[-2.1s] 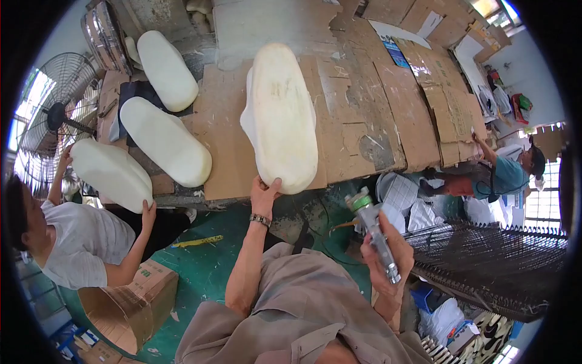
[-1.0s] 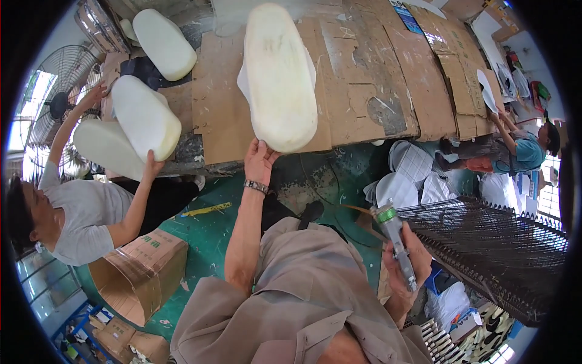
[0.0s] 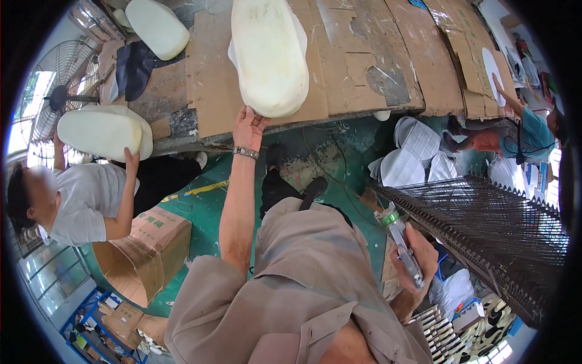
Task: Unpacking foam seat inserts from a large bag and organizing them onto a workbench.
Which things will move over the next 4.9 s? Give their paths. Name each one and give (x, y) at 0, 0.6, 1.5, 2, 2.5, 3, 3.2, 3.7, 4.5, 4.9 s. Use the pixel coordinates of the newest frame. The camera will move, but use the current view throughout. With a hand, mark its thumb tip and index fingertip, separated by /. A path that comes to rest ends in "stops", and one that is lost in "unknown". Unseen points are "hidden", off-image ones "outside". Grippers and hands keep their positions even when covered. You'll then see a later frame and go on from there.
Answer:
metal spray gun with green collar: (400, 242) (412, 208) (411, 160) (350, 151) (339, 140) (344, 142) (372, 157) (371, 169) (385, 196) (375, 185)
yellowed foam seat insert: (269, 50) (269, 50) (262, 37) (165, 46) (137, 78) (139, 82) stops
white foam seat insert: hidden hidden hidden (262, 40) (262, 40) (264, 38) (277, 42) (264, 45) (266, 54) (268, 54)
left hand: (248, 107)/(252, 102) (259, 103)/(259, 94) (263, 105)/(251, 89) (183, 95)/(173, 88) (145, 97)/(149, 97) (270, 53)/(254, 32) (268, 72)/(245, 69) (259, 90)/(247, 92) (257, 103)/(254, 97) (265, 107)/(258, 103)
right hand: (393, 259)/(404, 230) (397, 216)/(416, 186) (393, 172)/(419, 138) (338, 167)/(356, 125) (326, 158)/(349, 117) (339, 160)/(353, 120) (363, 175)/(379, 136) (361, 203)/(396, 140) (377, 224)/(404, 175) (367, 201)/(384, 161)

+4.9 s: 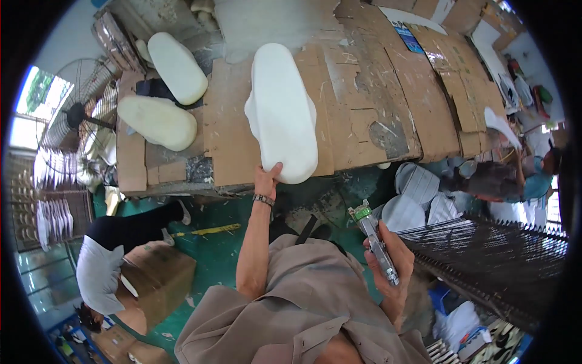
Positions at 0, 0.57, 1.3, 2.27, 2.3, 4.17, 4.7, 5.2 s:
metal spray gun with green collar: (374, 240) (365, 234) (381, 257) (399, 281) (399, 280) (397, 249) (405, 240) (370, 222)
white foam seat insert: (283, 112) (281, 113) (282, 116) (287, 124) (287, 124) (283, 118) (271, 118) (168, 106)
left hand: (278, 163)/(272, 157) (283, 167)/(274, 162) (265, 170)/(274, 165) (265, 182)/(273, 176) (264, 182)/(273, 176) (266, 174)/(277, 169) (281, 167)/(281, 157) (203, 149)/(197, 142)
right hand: (367, 253)/(381, 221) (357, 244)/(371, 212) (377, 263)/(393, 237) (391, 289)/(403, 267) (391, 291)/(402, 268) (387, 257)/(404, 227) (392, 250)/(408, 222) (361, 232)/(373, 204)

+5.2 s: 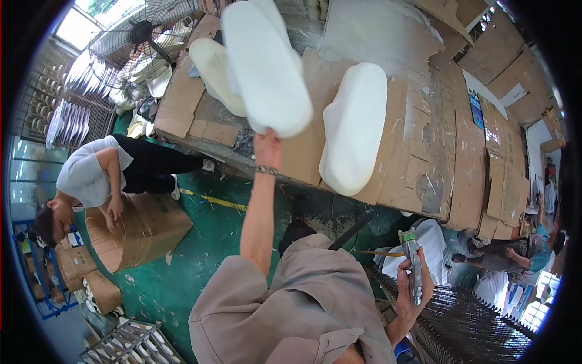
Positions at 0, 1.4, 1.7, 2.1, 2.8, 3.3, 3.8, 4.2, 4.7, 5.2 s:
metal spray gun with green collar: (413, 264) (409, 273) (413, 276) (413, 291) (397, 313) (397, 316) (376, 324) (381, 331) (389, 336) (415, 315)
white foam seat insert: (266, 69) (199, 97) (199, 97) (199, 97) (199, 97) (199, 97) (199, 97) hidden hidden hidden
left hand: (272, 127)/(267, 117) (334, 166)/(330, 158) (331, 165)/(326, 158) (324, 166)/(324, 165) (304, 202)/(306, 206) (297, 202)/(296, 205) (279, 220)/(277, 223) (282, 222)/(281, 224) (304, 187)/(310, 188) (324, 173)/(326, 167)
right hand: (404, 269)/(420, 249) (397, 280)/(418, 258) (401, 283)/(423, 263) (401, 298)/(422, 279) (390, 321)/(409, 300) (385, 317)/(408, 303) (374, 328)/(393, 312) (376, 336)/(394, 320) (379, 346)/(394, 328) (405, 319)/(422, 305)

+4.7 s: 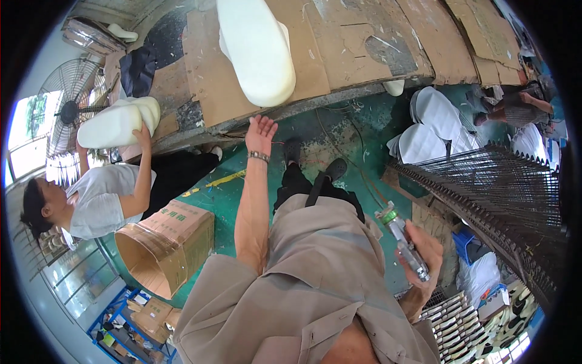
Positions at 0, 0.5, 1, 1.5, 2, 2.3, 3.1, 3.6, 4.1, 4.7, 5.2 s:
metal spray gun with green collar: (402, 240) (422, 197) (369, 120) (326, 95) (329, 103) (363, 117) (397, 154) (422, 177) (419, 209) (426, 218) (415, 192)
white foam seat insert: (256, 45) (255, 41) (203, 25) (154, 64) stops
white foam seat insert: hidden hidden (233, 27) (233, 27) (239, 23) (269, 21) (281, 20) (287, 25) (293, 33) (292, 35) (287, 33)
left hand: (251, 119)/(261, 117) (254, 95)/(257, 89) (213, 76)/(210, 69) (169, 87)/(176, 82) (268, 77)/(265, 74) (285, 72)/(277, 69) (278, 82)/(280, 81) (281, 91)/(282, 86) stops
right hand: (395, 259)/(403, 226) (408, 209)/(426, 180) (359, 137)/(373, 99) (327, 118)/(339, 77) (328, 124)/(339, 82) (354, 135)/(373, 96) (393, 168)/(411, 132) (411, 195)/(424, 164) (416, 217)/(426, 188) (420, 230)/(432, 198) (416, 204)/(429, 168)

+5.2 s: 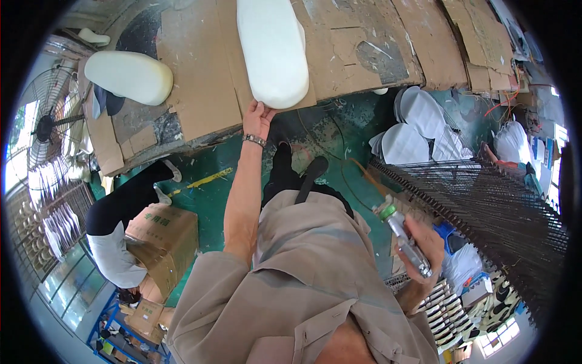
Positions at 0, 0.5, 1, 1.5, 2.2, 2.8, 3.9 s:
metal spray gun with green collar: (402, 237) (401, 211) (393, 173) (372, 74) (318, 26) (325, 26) (345, 29)
white foam seat insert: (273, 47) (264, 37) (252, 23) (185, 2) (65, 124) (61, 159) outside
left hand: (260, 102)/(262, 95) (259, 103)/(263, 98) (262, 100)/(266, 95) (232, 94)/(238, 80) (159, 175)/(155, 156) (124, 169)/(124, 158) (185, 73)/(188, 62)
right hand: (401, 243)/(418, 211) (397, 231)/(406, 191) (386, 185)/(403, 147) (360, 84)/(370, 56) (310, 46)/(323, 27) (317, 58)/(325, 38) (348, 39)/(352, 36)

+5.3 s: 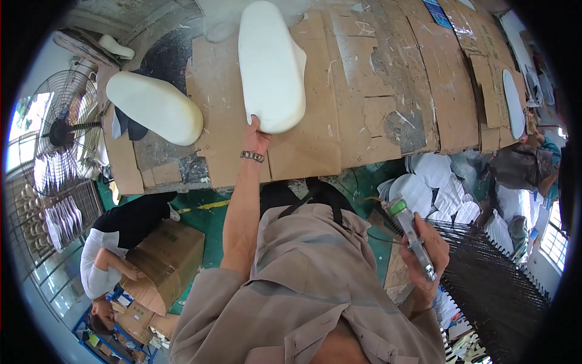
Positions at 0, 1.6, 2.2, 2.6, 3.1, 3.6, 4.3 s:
metal spray gun with green collar: (410, 235) (360, 124) stops
white foam seat insert: (272, 68) (216, 50) (60, 152) (66, 149) (88, 147) stops
left hand: (253, 114)/(258, 108) (229, 167)/(224, 141) (179, 169)/(177, 154) (153, 145)/(155, 137) (158, 154)/(166, 145) (215, 187)/(219, 182) (230, 200)/(231, 198)
right hand: (398, 247)/(416, 214) (275, 37)/(293, 11) (301, 159)/(305, 140) (301, 149)/(308, 135) (310, 108)/(298, 102) (278, 146)/(297, 117) (357, 144)/(367, 138)

